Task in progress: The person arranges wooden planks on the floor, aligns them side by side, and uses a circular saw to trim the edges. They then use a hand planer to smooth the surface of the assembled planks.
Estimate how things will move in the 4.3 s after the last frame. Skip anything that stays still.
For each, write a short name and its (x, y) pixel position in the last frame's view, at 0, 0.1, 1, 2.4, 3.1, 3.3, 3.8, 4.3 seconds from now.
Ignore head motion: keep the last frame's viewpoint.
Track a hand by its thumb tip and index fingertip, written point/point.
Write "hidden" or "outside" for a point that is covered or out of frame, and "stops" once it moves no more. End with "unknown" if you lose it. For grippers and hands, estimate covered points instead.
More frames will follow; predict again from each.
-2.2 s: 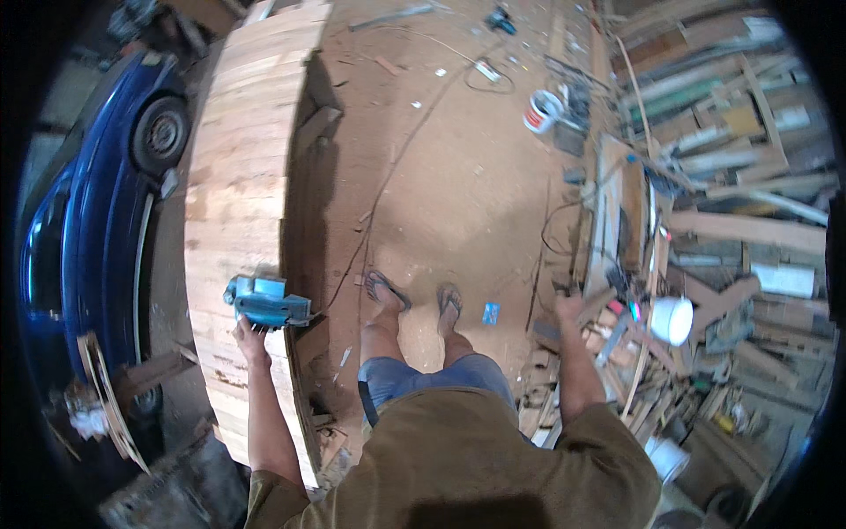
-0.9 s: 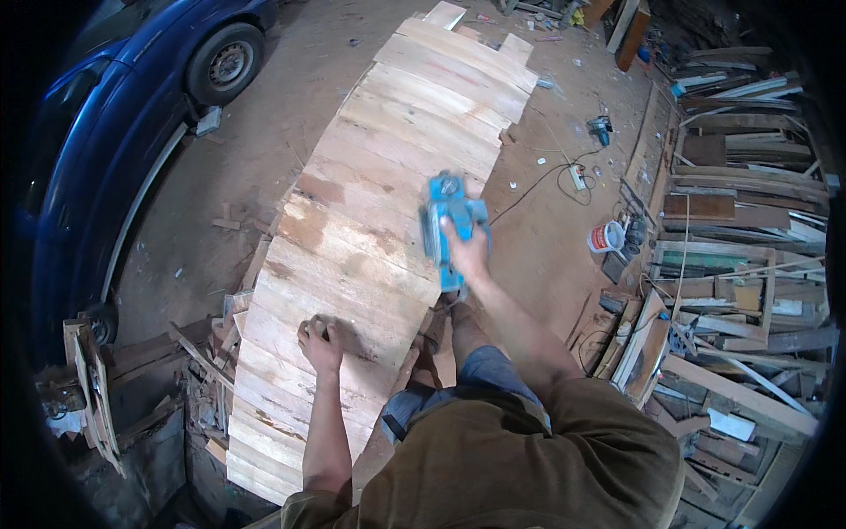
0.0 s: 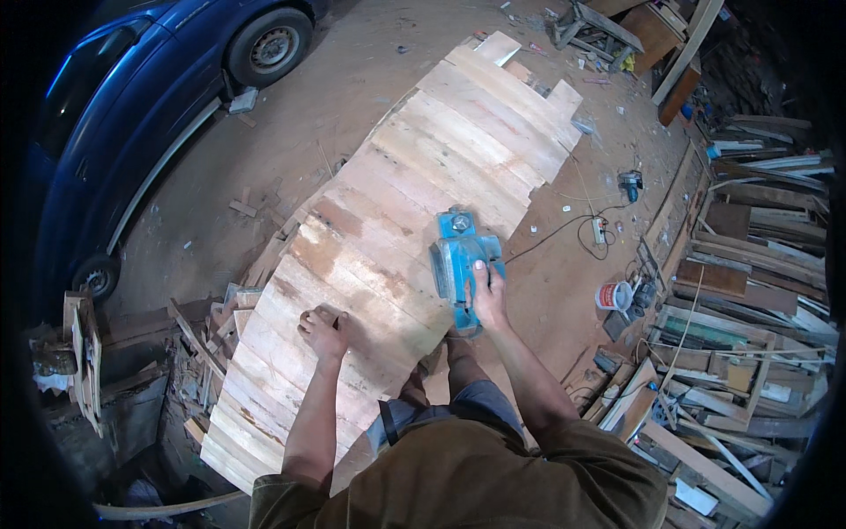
blue electric hand planer: (464, 266) (460, 266) (435, 246) (417, 263) (413, 264) (412, 264) (443, 302) (400, 228)
left hand: (343, 318)/(314, 310) (344, 317)/(315, 309) (347, 318)/(319, 312) (325, 362)/(313, 351) (317, 382)/(309, 373) (321, 381)/(312, 371) (333, 328)/(308, 317) (335, 333)/(308, 323)
right hand: (478, 261)/(470, 271) (479, 262)/(469, 271) (443, 249)/(441, 256) (376, 305)/(396, 268) (375, 309)/(392, 270) (375, 309)/(392, 271) (452, 295)/(452, 296) (401, 222)/(403, 226)

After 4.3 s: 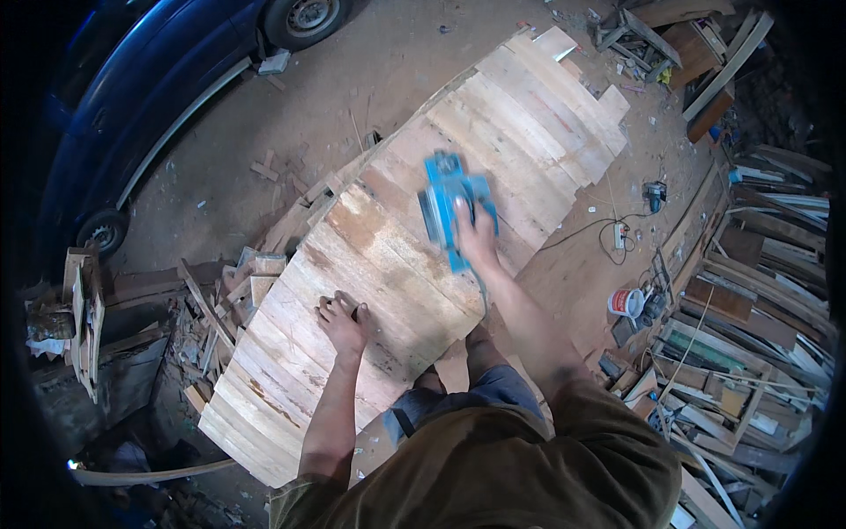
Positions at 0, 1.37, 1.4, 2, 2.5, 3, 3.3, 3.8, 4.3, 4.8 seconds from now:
blue electric hand planer: (453, 208) (484, 241) (482, 230) (476, 242) (443, 133) (474, 267) (443, 162) (478, 236) (495, 174) (504, 281)
left hand: (363, 308)/(335, 295) (476, 209)/(482, 191) (467, 199)/(469, 180) (366, 257)/(357, 247) stops
right hand: (457, 202)/(455, 206) (491, 248)/(485, 254) (489, 230)/(482, 237) (487, 254)/(481, 256) (455, 113)/(455, 126) (490, 281)/(486, 276) (449, 150)/(448, 164) (487, 248)/(487, 252) (504, 164)/(496, 177) (516, 292)/(508, 292)

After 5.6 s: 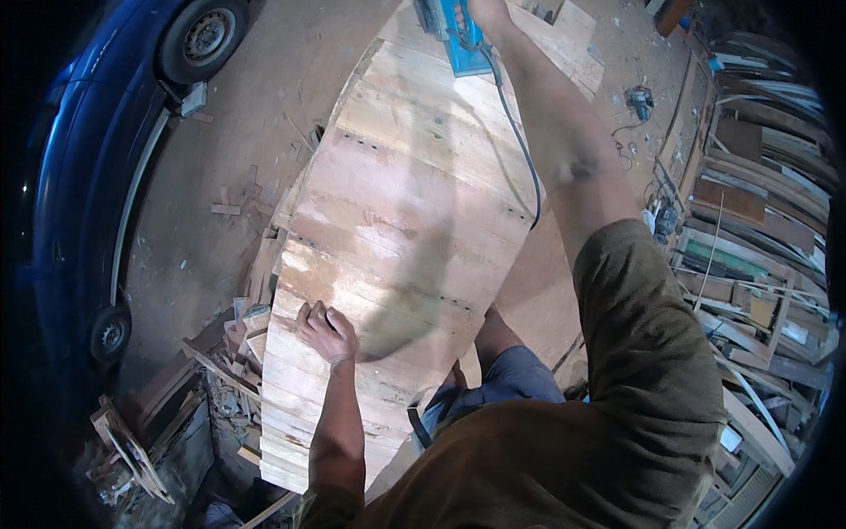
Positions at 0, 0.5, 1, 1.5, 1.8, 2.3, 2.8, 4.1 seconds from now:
blue electric hand planer: (457, 20) (508, 249) (487, 96) outside (480, 129) (465, 183) outside (411, 4)
left hand: (330, 311)/(317, 304) (336, 295)/(326, 287) (392, 183)/(378, 177) (392, 185)/(375, 178) (394, 182)/(378, 176) (360, 216)/(347, 207) stops
right hand: outside (523, 272)/(515, 270) (501, 88)/(490, 106) outside (498, 132)/(493, 137) (483, 203)/(480, 201) outside outside

